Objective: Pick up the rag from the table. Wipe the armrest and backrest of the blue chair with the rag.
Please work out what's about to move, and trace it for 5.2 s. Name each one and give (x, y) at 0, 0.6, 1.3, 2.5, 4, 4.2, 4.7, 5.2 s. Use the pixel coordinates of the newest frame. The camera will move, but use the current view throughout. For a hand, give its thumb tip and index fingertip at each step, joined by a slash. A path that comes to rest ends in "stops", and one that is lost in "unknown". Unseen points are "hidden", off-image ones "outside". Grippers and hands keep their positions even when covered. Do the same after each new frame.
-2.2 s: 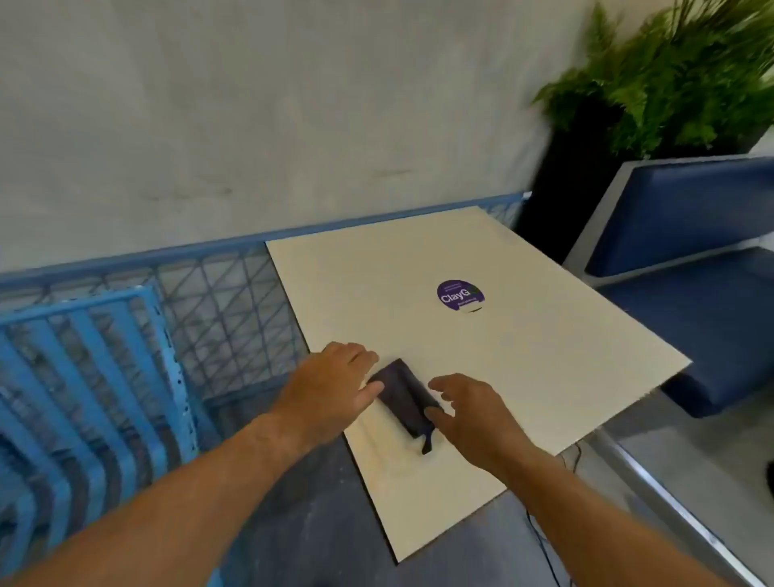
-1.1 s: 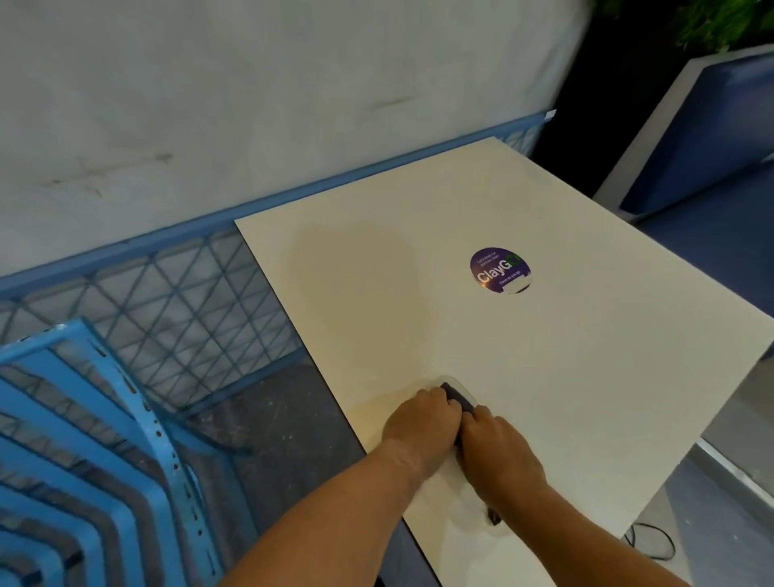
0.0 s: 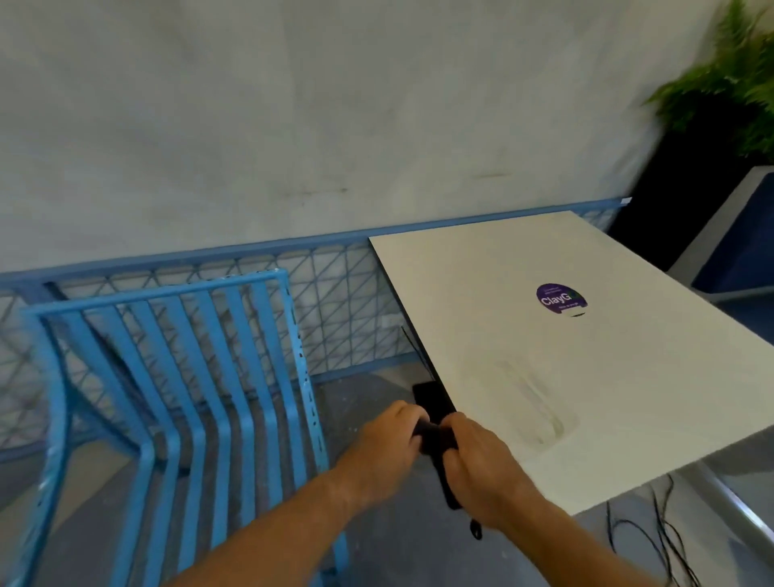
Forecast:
dark gray folded rag: (437, 443) (332, 440) (341, 526) (324, 495) (318, 480) (317, 500) (318, 490) (318, 472)
left hand: (422, 425)/(432, 421) (316, 425)/(328, 424) (282, 511)/(287, 494) (302, 561)/(306, 511) (307, 558)/(307, 508) (307, 556)/(308, 510) (294, 456)/(295, 429) (300, 458)/(308, 426)
right hand: (443, 445)/(440, 446) (317, 440)/(329, 438) (329, 532)/(336, 524) (311, 514)/(334, 475) (309, 492)/(329, 457) (310, 516)/(324, 477) (309, 504)/(327, 468) (308, 484)/(328, 450)

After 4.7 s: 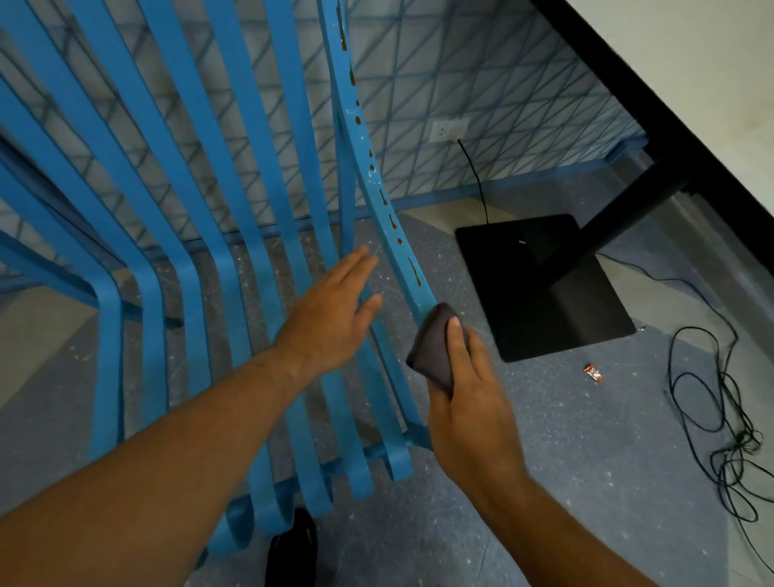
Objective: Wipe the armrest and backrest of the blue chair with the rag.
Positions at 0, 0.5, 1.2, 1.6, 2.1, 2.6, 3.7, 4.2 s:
dark gray folded rag: (432, 347) (424, 318) (409, 281) (408, 279) (402, 270) (396, 261) (393, 263) (396, 252)
left hand: (380, 294)/(373, 250) (384, 299)/(398, 245) (370, 299)/(390, 239) (346, 279)/(359, 224) (333, 262)/(340, 217) (346, 217)/(346, 182) (343, 219)/(362, 170) (331, 214)/(360, 164)
right hand: (427, 370)/(454, 312) (417, 338)/(446, 284) (403, 300)/(433, 248) (406, 294)/(435, 246) (400, 290)/(434, 239) (395, 285)/(427, 234) (391, 293)/(424, 231) (391, 275)/(425, 224)

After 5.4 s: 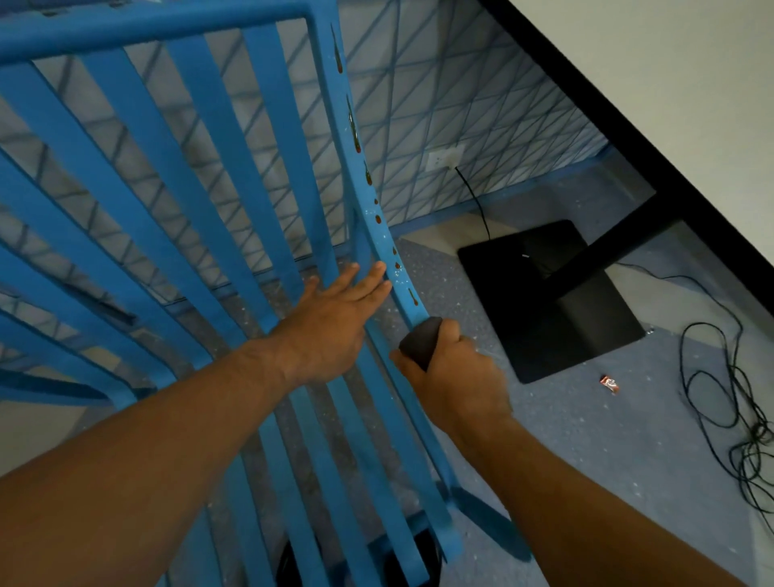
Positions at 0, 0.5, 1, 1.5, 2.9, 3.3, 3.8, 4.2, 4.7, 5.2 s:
dark gray folded rag: (420, 343) (414, 327) (402, 304) (397, 289) (386, 260) (378, 241) (371, 221) (378, 227) (371, 222) (365, 205)
left hand: (360, 326)/(388, 272) (354, 312)/(386, 257) (345, 306)/(378, 248) (342, 300)/(378, 245) (344, 267)/(363, 214) (338, 236)/(354, 186) (336, 219)/(353, 176) (334, 215)/(349, 171) (325, 197)/(340, 154) (310, 173)/(320, 126)
right hand: (395, 350)/(435, 339) (400, 342)/(444, 305) (398, 324)/(431, 273) (392, 303)/(423, 267) (379, 270)/(399, 239) (372, 261)/(399, 211) (363, 239)/(388, 194) (357, 226)/(376, 233) (363, 236)/(381, 201) (358, 220)/(375, 184)

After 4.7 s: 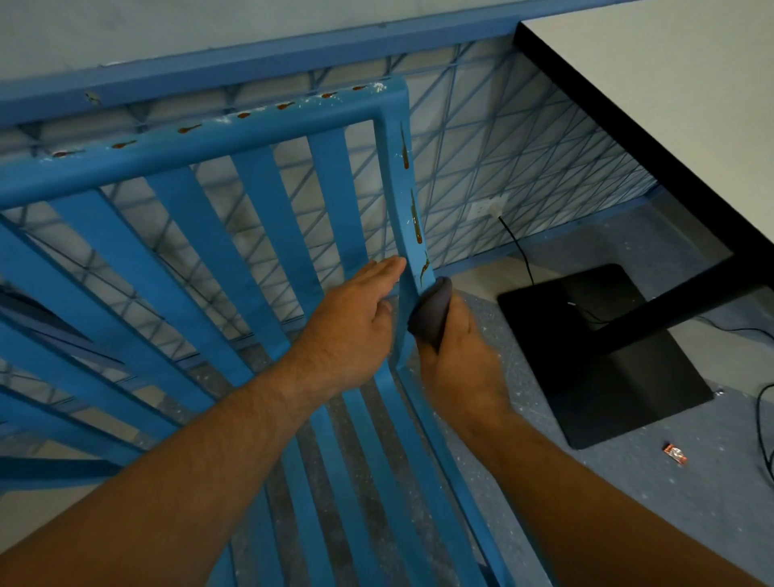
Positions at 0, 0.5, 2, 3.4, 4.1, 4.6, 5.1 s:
dark gray folded rag: (429, 312) (422, 294) (412, 251) (394, 180) (394, 225) (397, 220) (397, 149)
left hand: (385, 297)/(401, 249) (371, 274)/(382, 222) (334, 181)/(324, 164) (332, 183)/(325, 182) stops
right hand: (421, 329)/(440, 288) (415, 312)/(434, 271) (396, 258)/(417, 233) (374, 188)/(411, 145) (348, 245)/(435, 190) (367, 222)/(403, 201) (368, 140)/(394, 130)

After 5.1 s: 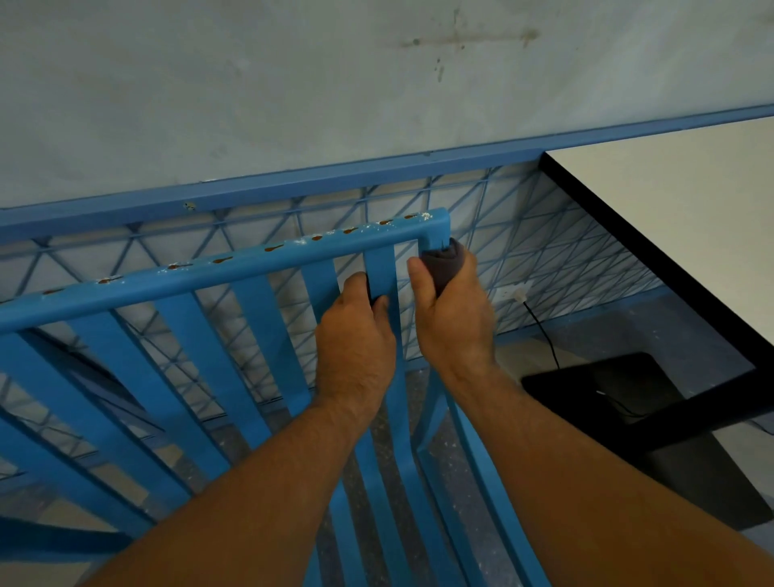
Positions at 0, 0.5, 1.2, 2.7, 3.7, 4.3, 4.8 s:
dark gray folded rag: (441, 265) (437, 280) (431, 267) (473, 447) (420, 226) (422, 237) (413, 230)
left hand: (384, 290)/(378, 285) (386, 290)/(377, 283) (384, 291)/(377, 291) (383, 290)/(373, 287) (383, 287)/(377, 282) (378, 289)/(382, 288) (309, 315)/(319, 300)
right hand: (417, 259)/(438, 247) (411, 282)/(454, 245) (409, 275)/(464, 231) (451, 454)/(480, 441) (420, 203)/(408, 201) (377, 184)/(429, 228) (397, 239)/(404, 205)

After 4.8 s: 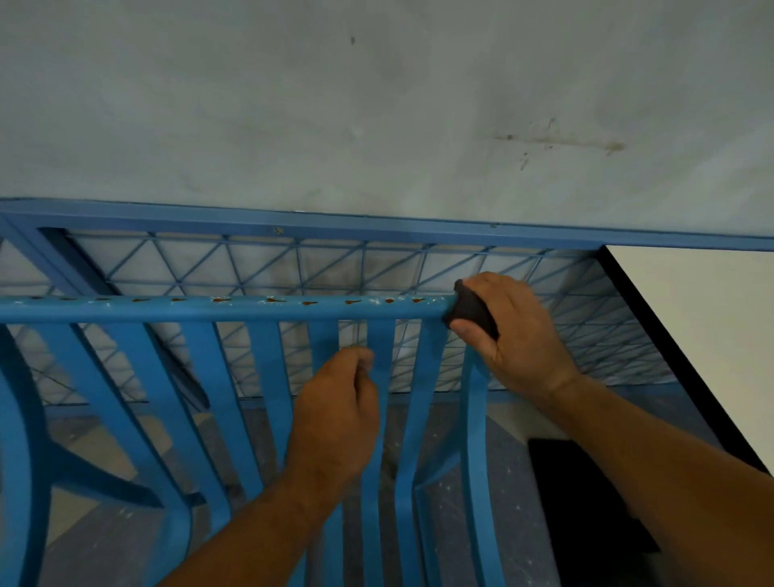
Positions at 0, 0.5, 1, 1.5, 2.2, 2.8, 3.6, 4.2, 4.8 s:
dark gray folded rag: (470, 310) (457, 292) (463, 318) (428, 292) (418, 298) (424, 308) (388, 311) (354, 282) (339, 296)
left hand: (365, 366)/(376, 353) (358, 348)/(348, 332) (321, 330)/(324, 330) (323, 332)/(327, 334) (323, 331)/(325, 334) (322, 332)/(324, 335) (323, 331)/(324, 333) (322, 330)/(324, 328) (321, 331)/(324, 326)
right hand: (456, 317)/(467, 283) (435, 282)/(462, 308) (449, 331)/(444, 277) (409, 296)/(415, 289) (400, 304)/(401, 274) (425, 319)/(415, 275) (405, 321)/(397, 281) (360, 270)/(383, 293) (333, 267)/(371, 305)

